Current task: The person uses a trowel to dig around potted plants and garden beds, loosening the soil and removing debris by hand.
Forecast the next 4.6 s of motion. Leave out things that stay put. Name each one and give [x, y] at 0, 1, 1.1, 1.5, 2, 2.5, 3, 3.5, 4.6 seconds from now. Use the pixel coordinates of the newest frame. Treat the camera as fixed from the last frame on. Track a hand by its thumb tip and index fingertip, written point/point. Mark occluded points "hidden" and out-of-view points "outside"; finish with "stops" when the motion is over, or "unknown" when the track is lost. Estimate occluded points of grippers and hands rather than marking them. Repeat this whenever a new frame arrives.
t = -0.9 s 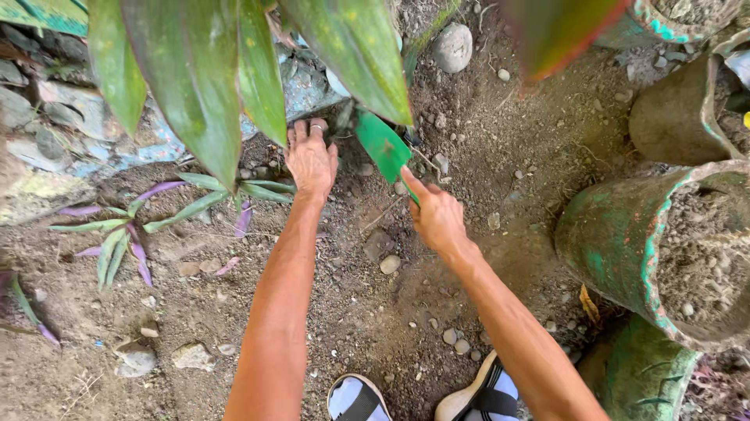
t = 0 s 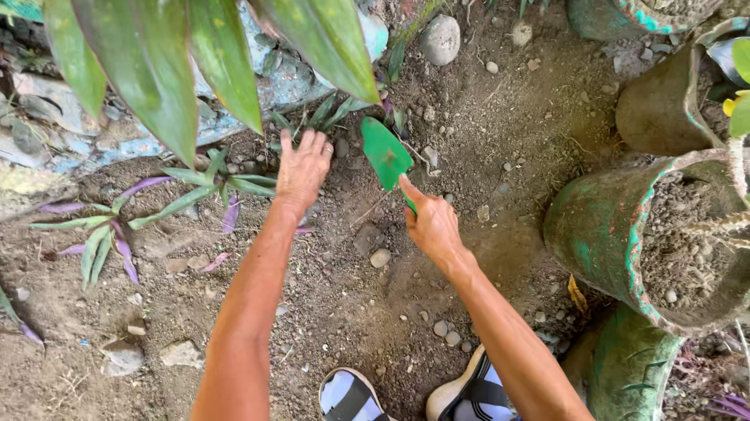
green garden trowel: [390, 161] [366, 195] [379, 204] [377, 223] [329, 220] [314, 233] [300, 259] [268, 262] [281, 238]
left hand: [314, 165]/[323, 144] [302, 157]/[297, 128] [283, 166]/[272, 138] [265, 193]/[265, 184] [256, 201]/[250, 171] [236, 208]/[193, 180] [244, 268]/[236, 261] [263, 260]/[261, 252] [286, 230]/[292, 228]
right hand: [410, 211]/[404, 176] [387, 241]/[379, 211] [400, 239]/[395, 207] [417, 254]/[402, 228] [372, 255]/[358, 229] [347, 268]/[337, 240] [353, 287]/[329, 259] [301, 290]/[286, 260] [323, 270]/[307, 246]

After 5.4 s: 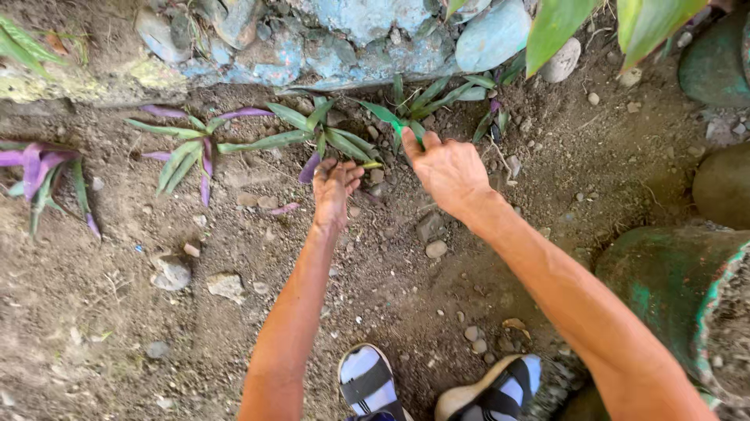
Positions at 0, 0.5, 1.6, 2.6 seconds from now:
green garden trowel: [394, 122] [401, 132] [370, 205] [372, 216]
left hand: [339, 164]/[336, 153] [341, 163]/[335, 152] [322, 206]/[327, 197] [348, 209]/[353, 207]
right hand: [436, 157]/[411, 119] [451, 164]/[413, 134] [404, 246]/[393, 217] [401, 252]/[388, 225]

